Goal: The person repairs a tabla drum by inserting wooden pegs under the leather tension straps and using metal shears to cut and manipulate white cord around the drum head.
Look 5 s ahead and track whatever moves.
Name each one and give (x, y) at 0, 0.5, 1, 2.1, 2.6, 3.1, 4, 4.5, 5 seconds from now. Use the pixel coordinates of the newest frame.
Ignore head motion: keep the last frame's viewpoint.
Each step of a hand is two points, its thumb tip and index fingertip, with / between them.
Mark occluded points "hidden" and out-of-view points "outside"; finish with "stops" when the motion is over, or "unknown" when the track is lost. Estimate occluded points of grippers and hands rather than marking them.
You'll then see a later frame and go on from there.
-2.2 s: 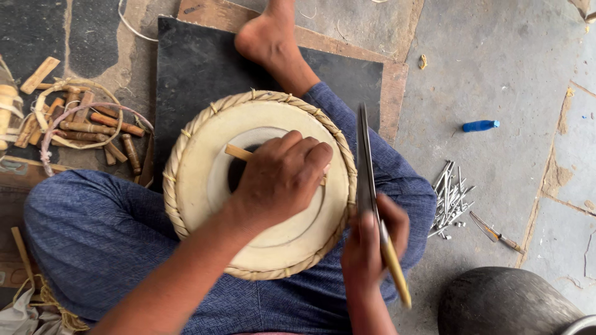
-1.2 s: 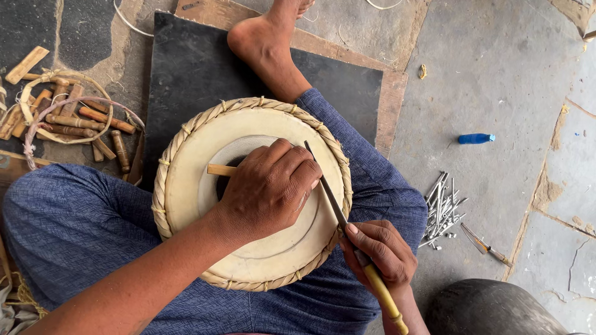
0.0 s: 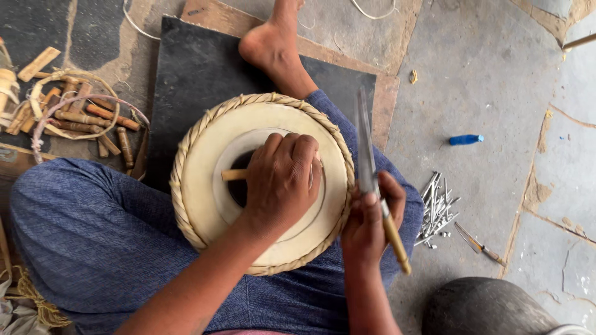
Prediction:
tabla drum with braided rim: (263, 183) (263, 183) (263, 183) (263, 183) (263, 183) (263, 183) (263, 183) (268, 195) (258, 177)
metal shears with brass handle: (376, 194) (373, 218) (364, 209) (360, 230) (355, 251) (351, 254) (375, 241) (375, 179) (412, 244)
flat bamboo stick: (269, 172) (266, 170) (266, 166) (275, 160) (276, 158) (278, 158) (280, 171) (280, 171) (270, 162)
thin white cord strip: hidden (309, 181) (310, 180) (317, 186) (320, 201) (312, 193) (289, 191) (276, 189) (290, 172)
left hand: (316, 156)/(313, 150) (314, 164)/(317, 153) (316, 161)/(315, 152) (328, 166)/(326, 158) (333, 174)/(329, 161) (332, 172)/(328, 163) (257, 159)/(252, 130) (191, 167)/(183, 137) (294, 166)/(290, 153)
right hand: (374, 200)/(385, 179) (360, 218)/(374, 207) (353, 206)/(358, 195) (352, 227)/(360, 217) (347, 248)/(356, 241) (344, 247)/(353, 242) (379, 258)/(378, 240) (385, 182)/(378, 173) (404, 264)/(400, 238)

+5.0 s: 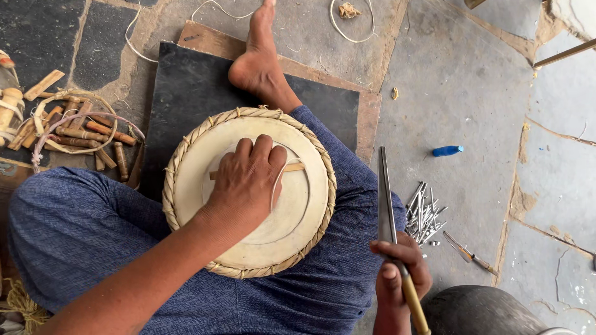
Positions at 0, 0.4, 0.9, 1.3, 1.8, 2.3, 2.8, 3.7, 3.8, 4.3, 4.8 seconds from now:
tabla drum with braided rim: (250, 192) (250, 192) (250, 192) (250, 192) (250, 192) (250, 192) (250, 192) (250, 192) (250, 192) (250, 192) (271, 189)
metal shears with brass handle: (393, 249) (370, 235) (357, 226) (347, 219) (344, 221) (338, 237) (334, 254) (315, 274) (313, 276) (362, 248) (351, 127)
flat bamboo stick: (258, 171) (252, 182) (246, 178) (246, 175) (245, 175) (248, 172) (252, 171) (263, 170) (264, 168) (268, 175) (268, 175)
thin white cord strip: (277, 181) (288, 193) (278, 195) (286, 219) (282, 224) (278, 225) (274, 225) (265, 223) (265, 222) (280, 203) (295, 183)
left hand: (281, 176)/(277, 163) (299, 180)/(288, 174) (300, 173)/(299, 155) (296, 170)/(298, 165) (296, 167)/(298, 163) (300, 169)/(300, 167) (301, 172)/(304, 168) (307, 178)/(307, 170) (307, 178)/(306, 169) (256, 195)/(266, 185) (206, 183)/(190, 158)
right hand: (385, 268)/(382, 244) (361, 255)/(364, 230) (348, 229)/(357, 220) (339, 217)/(347, 208) (336, 221)/(341, 212) (332, 237)/(338, 228) (326, 254)/(335, 247) (307, 280)/(319, 273) (304, 280)/(316, 275) (358, 254)/(369, 239) (354, 133)/(355, 127)

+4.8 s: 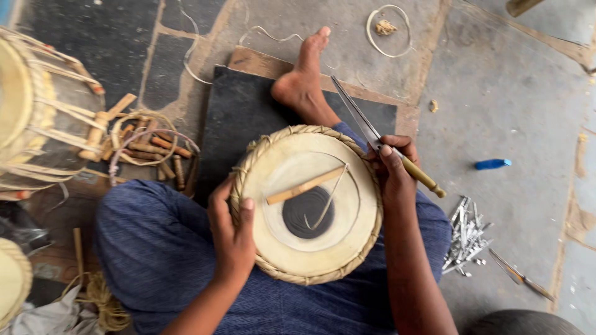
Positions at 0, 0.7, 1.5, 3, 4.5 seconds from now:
tabla drum with braided rim: (306, 205) (316, 213) (296, 200) stops
metal shears with brass handle: (383, 146) (413, 179) (405, 225) (386, 237) (391, 256)
flat bamboo stick: (306, 185) (306, 185) (298, 196) (300, 189) (307, 182)
thin white cord strip: (330, 197) (330, 197) (342, 203) stops
left hand: (251, 198)/(237, 176) (281, 189)/(268, 161) (340, 191)/(337, 176) (345, 190)/(347, 177) (348, 192)/(350, 185)
right hand: (386, 153)/(387, 146) (412, 182)/(417, 172) (398, 231)/(412, 215) (379, 240)/(388, 230) (384, 261)/(397, 250)

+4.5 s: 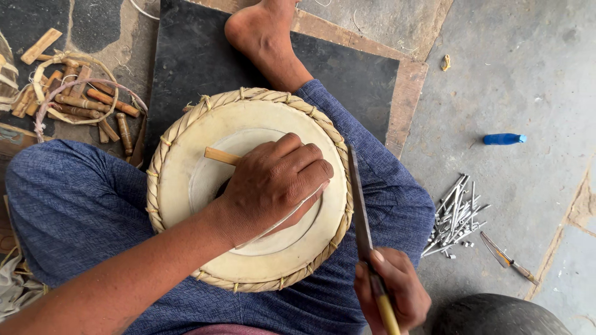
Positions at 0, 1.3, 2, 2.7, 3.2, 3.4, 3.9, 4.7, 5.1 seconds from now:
tabla drum with braided rim: (250, 189) (250, 189) (250, 189) (250, 189) (269, 186) (271, 185) (275, 194) (275, 196) (249, 193)
metal shears with brass handle: (370, 259) (331, 276) (319, 285) (369, 278) (378, 162) (377, 127) (378, 138) (375, 147) (423, 173)
flat bamboo stick: (262, 168) (271, 162) (274, 161) (275, 161) (275, 161) (275, 161) (275, 161) (275, 161) (264, 167)
thin white cord strip: (283, 219) (262, 216) (259, 214) (205, 267) (276, 208) (276, 208) (276, 208) (276, 208) (301, 184)
left hand: (320, 182)/(322, 174) (312, 182)/(321, 180) (319, 192)/(326, 185) (278, 229)/(289, 226) (180, 149)/(194, 122) (175, 172)/(180, 144) (180, 187)/(182, 157) (267, 173)/(260, 138) (301, 173)/(301, 152)
right hand: (361, 262)/(377, 255) (322, 274)/(334, 272) (310, 288)/(323, 289) (357, 286)/(382, 278) (378, 172)/(385, 158) (379, 134)/(379, 119) (386, 146)/(386, 130) (379, 152)/(380, 138) (423, 181)/(423, 166)

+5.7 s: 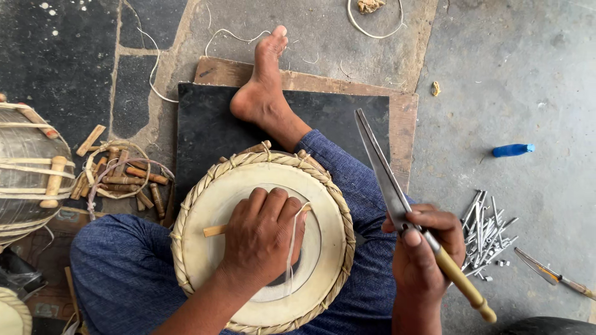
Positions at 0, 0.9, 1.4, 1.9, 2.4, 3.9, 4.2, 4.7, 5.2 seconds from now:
metal shears with brass handle: (412, 223) (360, 255) (360, 252) (355, 252) (352, 260) (351, 277) (348, 279) (342, 295) (335, 308)
flat bamboo stick: (257, 220) (244, 219) (244, 218) (244, 219) (244, 216) (241, 213) (243, 212) (247, 210) (248, 213)
thin white cord strip: (292, 242) (285, 252) (285, 253) (285, 261) (296, 264) (267, 254) (269, 254) (269, 252) (263, 252)
right hand: (411, 232)/(412, 220) (357, 261)/(365, 244) (355, 254)/(362, 241) (349, 257)/(352, 243) (348, 261)/(350, 251) (345, 273)/(350, 265) (341, 277)/(345, 269) (335, 295)/(342, 291) (329, 309)/(336, 307)

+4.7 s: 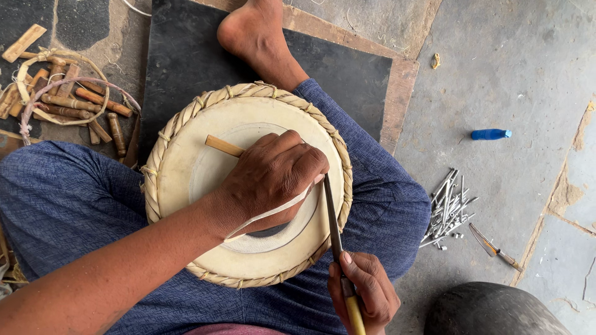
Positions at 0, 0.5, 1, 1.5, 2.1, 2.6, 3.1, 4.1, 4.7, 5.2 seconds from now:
tabla drum with braided rim: (249, 185) (249, 185) (249, 185) (249, 185) (261, 199) (247, 190) stops
metal shears with brass handle: (341, 261) (331, 273) (320, 281) (364, 253) (370, 145) (397, 167) (383, 212) (357, 227) (350, 236) (343, 252)
flat bamboo stick: (259, 162) (262, 165) (266, 169) (261, 174) (261, 174) (250, 174) (244, 168) (245, 164) (245, 157) (245, 154)
thin white cord strip: (268, 213) (262, 212) (265, 226) (281, 220) (281, 220) (265, 186) (262, 190) (257, 199) (266, 206) (269, 206)
left hand: (311, 172)/(318, 168) (316, 177)/(319, 173) (323, 193)/(324, 179) (226, 130)/(218, 98) (191, 165)/(177, 133) (297, 166)/(297, 155) (307, 167)/(311, 145) (308, 165)/(306, 155) (308, 166)/(306, 154) (307, 166)/(304, 159)
right hand: (331, 260)/(342, 257) (323, 274)/(334, 272) (313, 292)/(329, 288) (356, 258)/(374, 245) (365, 146)/(368, 135) (392, 173)/(395, 162) (373, 216)/(392, 200) (346, 226)/(353, 217) (343, 233)/(351, 223) (335, 253)/(345, 245)

